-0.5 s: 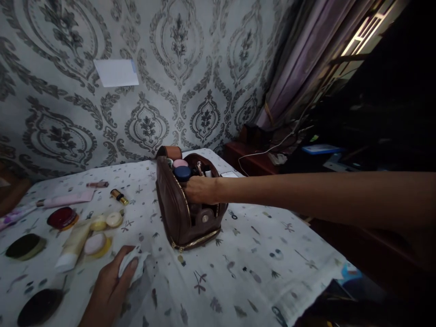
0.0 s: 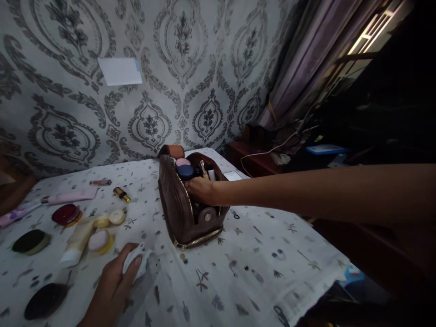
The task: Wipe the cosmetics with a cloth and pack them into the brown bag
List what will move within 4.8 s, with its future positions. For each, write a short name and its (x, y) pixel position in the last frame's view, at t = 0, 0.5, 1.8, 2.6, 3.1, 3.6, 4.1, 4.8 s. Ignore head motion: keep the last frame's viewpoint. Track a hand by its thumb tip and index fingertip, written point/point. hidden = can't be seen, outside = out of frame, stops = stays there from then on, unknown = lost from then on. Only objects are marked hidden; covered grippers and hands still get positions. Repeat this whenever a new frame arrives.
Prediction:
white wiping cloth: (136, 261) (137, 262) (105, 247) hidden hidden (108, 231) (116, 267) (129, 252)
small black and gold bottle: (122, 194) (122, 194) (122, 194) (120, 198) (118, 201) (117, 267) (134, 272) (137, 264)
left hand: (140, 256)/(141, 251) (139, 257)/(143, 250) (111, 243)/(110, 235) (129, 190)/(127, 186) (120, 187)/(121, 180) (118, 232)/(116, 227) (119, 235)/(148, 234) (132, 246)/(146, 227)

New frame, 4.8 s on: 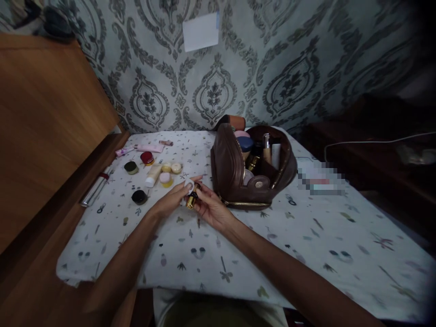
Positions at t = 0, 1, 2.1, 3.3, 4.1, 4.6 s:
white wiping cloth: (189, 188) (180, 188) hidden (187, 190) (187, 190) (200, 196)
small black and gold bottle: (192, 198) (193, 193) (194, 186) (191, 189) (193, 187) (193, 180)
left hand: (193, 183)/(201, 177) (187, 194)/(194, 182) unknown
right hand: (196, 190)/(194, 183) (193, 192)/(196, 194) (191, 194)/(191, 188) (189, 199)/(195, 194) (189, 200)/(196, 195) (198, 197)/(195, 186)

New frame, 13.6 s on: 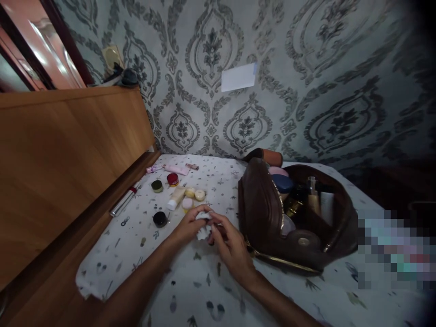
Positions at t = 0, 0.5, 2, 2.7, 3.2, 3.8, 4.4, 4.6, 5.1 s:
white wiping cloth: (203, 226) (202, 221) hidden hidden (199, 230) (201, 231) (209, 216) (211, 211) (209, 219)
pink tube with silver cap: (177, 169) (177, 169) (180, 169) (188, 173) (214, 221) (217, 225) (229, 209) (226, 208) (223, 212)
left hand: (210, 222)/(213, 215) (204, 218)/(208, 215) (176, 171)/(176, 166) (184, 183)/(182, 181) (210, 228)/(209, 229) (224, 226)/(216, 226) unknown
right hand: (213, 227)/(208, 215) (214, 229)/(210, 218) (214, 224)/(210, 225) (214, 224)/(208, 218) (215, 227)/(208, 221) (225, 234)/(211, 222) (241, 219)/(221, 219) (237, 219)/(221, 224) (226, 233)/(219, 228)

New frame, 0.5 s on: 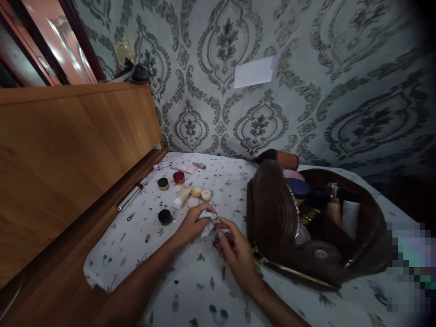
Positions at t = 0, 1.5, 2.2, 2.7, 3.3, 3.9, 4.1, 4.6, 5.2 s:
white wiping cloth: (208, 223) hidden hidden (204, 231) (206, 233) (215, 218) (218, 213) (215, 221) (206, 212)
pink tube with silver cap: (184, 167) (186, 167) (195, 172) (220, 223) (223, 228) (236, 212) (234, 211) (230, 215) (217, 209)
left hand: (210, 220)/(214, 216) (182, 169)/(182, 164) (190, 182)/(188, 180) (216, 231)/(215, 231) (231, 230)/(222, 228) unknown
right hand: (220, 232)/(216, 220) (220, 226)/(215, 227) (220, 227)/(214, 219) (221, 230)/(214, 223) (232, 238)/(217, 224) (250, 223)/(227, 221) (245, 223)/(227, 227) (233, 237)/(226, 231) (224, 238)/(219, 225)

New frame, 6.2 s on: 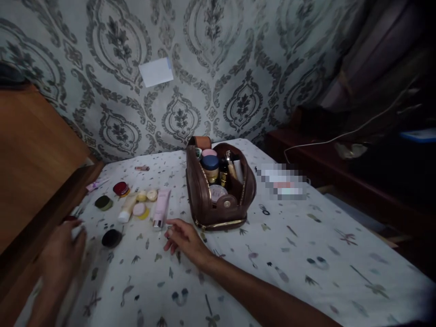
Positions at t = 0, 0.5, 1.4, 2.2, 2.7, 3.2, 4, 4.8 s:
white wiping cloth: hidden hidden (121, 238) (76, 249) (42, 257) (68, 250) (117, 237) (134, 266)
pink tube with silver cap: (161, 208) (161, 208) (164, 223) (160, 224) (155, 225) (150, 231) (133, 249) (133, 249)
tall silver bottle with red band: (72, 217) (72, 217) (72, 217) (49, 240) (52, 235) (128, 251) (131, 310) (144, 271)
right hand: (165, 231)/(163, 223) (168, 226)/(166, 219) (164, 228)/(163, 216) (161, 230)/(163, 213) (160, 235)/(160, 216) (149, 243)/(144, 232) (139, 285)/(139, 283) (146, 265)/(146, 243)

